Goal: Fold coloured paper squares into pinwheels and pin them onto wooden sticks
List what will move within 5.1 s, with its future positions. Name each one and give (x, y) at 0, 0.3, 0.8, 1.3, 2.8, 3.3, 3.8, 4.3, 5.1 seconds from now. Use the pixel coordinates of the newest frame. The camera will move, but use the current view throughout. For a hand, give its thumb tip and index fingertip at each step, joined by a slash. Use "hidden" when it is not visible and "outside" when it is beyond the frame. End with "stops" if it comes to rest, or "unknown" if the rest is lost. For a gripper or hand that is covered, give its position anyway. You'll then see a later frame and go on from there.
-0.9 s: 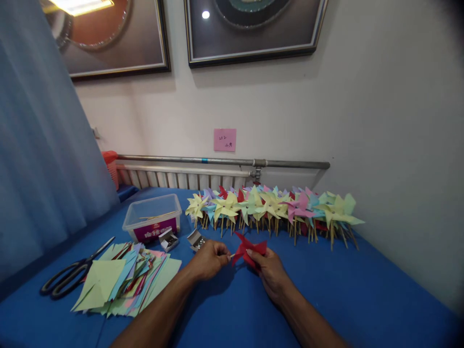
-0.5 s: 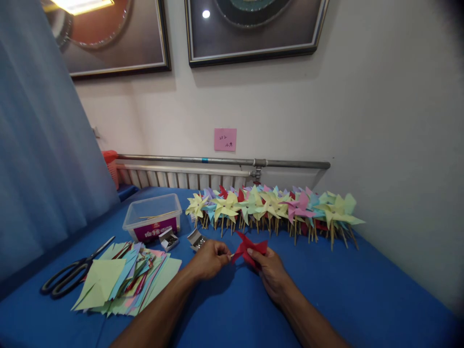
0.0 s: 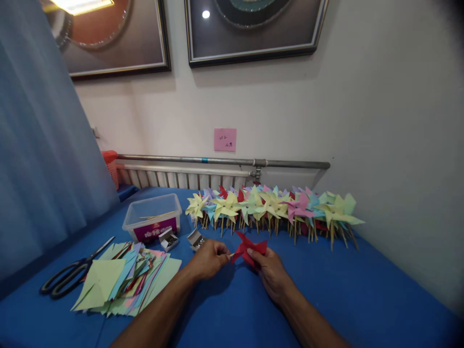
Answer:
red paper pinwheel on a wooden stick: (248, 249) (248, 250) (249, 250) (249, 248) (250, 246) (250, 247) (254, 243) (250, 238) (234, 223)
left hand: (228, 258)/(228, 262) (230, 258)/(229, 262) (230, 259)/(230, 263) (232, 259)/(231, 262) (231, 257)/(232, 261) (232, 258)/(232, 262) (230, 254)/(230, 259) (228, 253)/(228, 257) (229, 248)/(226, 251)
right hand: (244, 247)/(247, 246) (244, 247)/(248, 246) (245, 247)/(249, 246) (245, 246)/(249, 245) (247, 244)/(250, 246) (247, 244)/(251, 245) (251, 241)/(255, 242) (257, 237)/(260, 245) (244, 246)/(247, 253)

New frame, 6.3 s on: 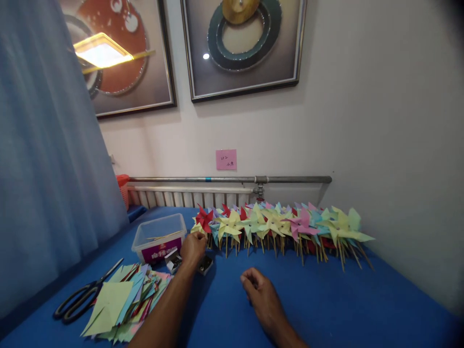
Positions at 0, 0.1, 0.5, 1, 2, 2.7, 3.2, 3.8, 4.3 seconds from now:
red paper pinwheel on a wooden stick: (204, 219) (205, 224) (211, 225) (207, 226) (208, 225) (209, 226) stops
left hand: (205, 238)/(206, 240) (205, 240)/(206, 242) (210, 244)/(209, 247) (205, 250)/(206, 251) (210, 249)/(211, 248) (211, 248)/(212, 246) (208, 247)/(210, 245) (209, 243)/(209, 245) (197, 258)/(201, 259)

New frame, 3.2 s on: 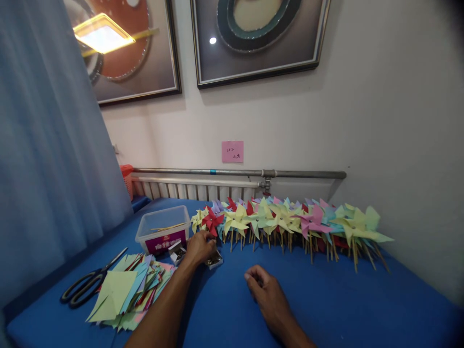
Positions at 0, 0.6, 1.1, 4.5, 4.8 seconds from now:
pale yellow slit paper square: (114, 294) (114, 294) (114, 294) (199, 291) (240, 252)
small open box of metal pins: (215, 259) (215, 259) (212, 261) hidden (192, 262)
left hand: (212, 240)/(214, 239) (213, 237)/(213, 239) (201, 251)/(205, 252) (194, 281)/(186, 291) (236, 243)/(230, 247)

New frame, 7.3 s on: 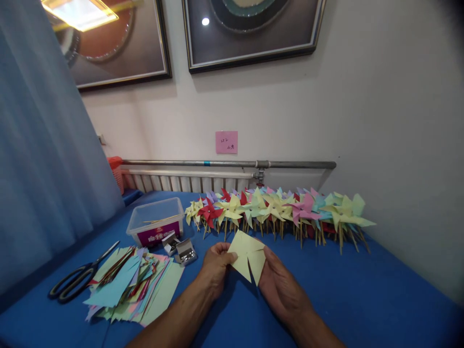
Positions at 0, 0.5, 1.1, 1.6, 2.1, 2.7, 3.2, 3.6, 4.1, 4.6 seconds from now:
pale yellow slit paper square: (246, 255) (246, 259) (249, 262) (248, 264) (249, 267) (250, 268) (251, 268) (250, 268) (251, 267) (248, 262)
left hand: (241, 254)/(233, 249) (242, 256)/(234, 254) (242, 252)/(236, 257) (242, 251)/(235, 253) (241, 252)/(236, 255) (236, 254)/(237, 258) (237, 258)/(242, 265) (240, 257)/(240, 266) (242, 259)/(241, 267) (247, 260)/(240, 260)
right hand: (261, 244)/(246, 238) (248, 252)/(244, 251) (246, 257)/(243, 251) (244, 259)/(244, 253) (244, 259)/(246, 252) (245, 260)/(247, 253) (246, 257)/(248, 252) (248, 255)/(248, 254) (245, 259)/(246, 252) (247, 259)/(248, 253)

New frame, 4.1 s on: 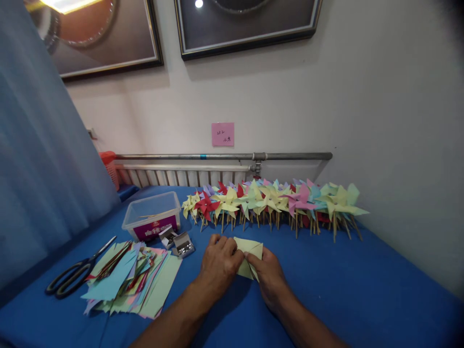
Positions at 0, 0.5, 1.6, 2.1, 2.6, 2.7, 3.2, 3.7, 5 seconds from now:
pale yellow slit paper square: (247, 257) (244, 252) (241, 253) (240, 257) (238, 259) (238, 260) (239, 258) (238, 256) (230, 248)
left hand: (239, 250)/(238, 257) (243, 251)/(237, 251) (242, 250)/(233, 254) (242, 251)/(235, 254) (242, 252)/(235, 253) (241, 253)/(235, 253) (238, 254)/(235, 254) (239, 251)/(233, 253) (230, 242)/(224, 244)
right hand: (242, 249)/(243, 243) (244, 249)/(245, 244) (242, 246)/(243, 246) (250, 239)/(241, 245) (237, 252)/(238, 249) (236, 252)/(239, 250) (238, 248)/(240, 249) (238, 246)/(240, 247) (240, 257)/(234, 248)

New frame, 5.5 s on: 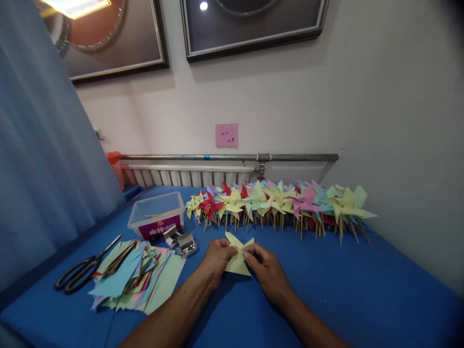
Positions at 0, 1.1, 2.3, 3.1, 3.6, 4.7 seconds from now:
right hand: (243, 251)/(242, 258) (245, 250)/(246, 256) (244, 252)/(246, 252) (244, 252)/(243, 237) (246, 252)/(247, 231) (245, 249)/(247, 258)

